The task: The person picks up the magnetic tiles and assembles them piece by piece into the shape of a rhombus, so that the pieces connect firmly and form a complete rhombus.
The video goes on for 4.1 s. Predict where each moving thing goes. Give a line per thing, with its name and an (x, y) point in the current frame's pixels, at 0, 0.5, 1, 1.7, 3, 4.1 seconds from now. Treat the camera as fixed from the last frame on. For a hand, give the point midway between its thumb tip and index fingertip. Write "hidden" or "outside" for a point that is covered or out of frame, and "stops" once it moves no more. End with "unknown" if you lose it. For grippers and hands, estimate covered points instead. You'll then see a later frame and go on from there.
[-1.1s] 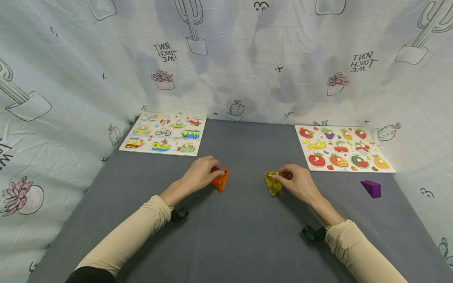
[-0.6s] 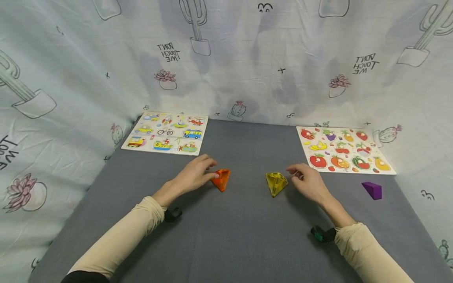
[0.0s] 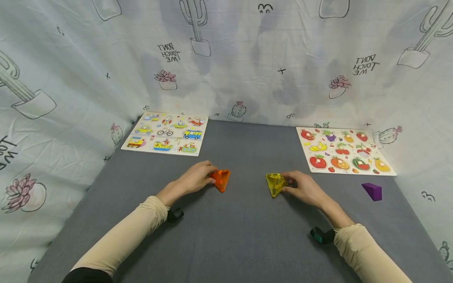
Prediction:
orange magnetic tile pyramid: (222, 180) (224, 180) (228, 182) (232, 184) (242, 187) (244, 187)
yellow magnetic tile pyramid: (275, 184) (275, 184) (272, 186) (269, 187) (264, 187) (263, 188)
left hand: (215, 178) (218, 178) (222, 181) (228, 183) (237, 186) (238, 187)
right hand: (280, 184) (280, 185) (277, 187) (273, 188) (267, 190) (268, 192)

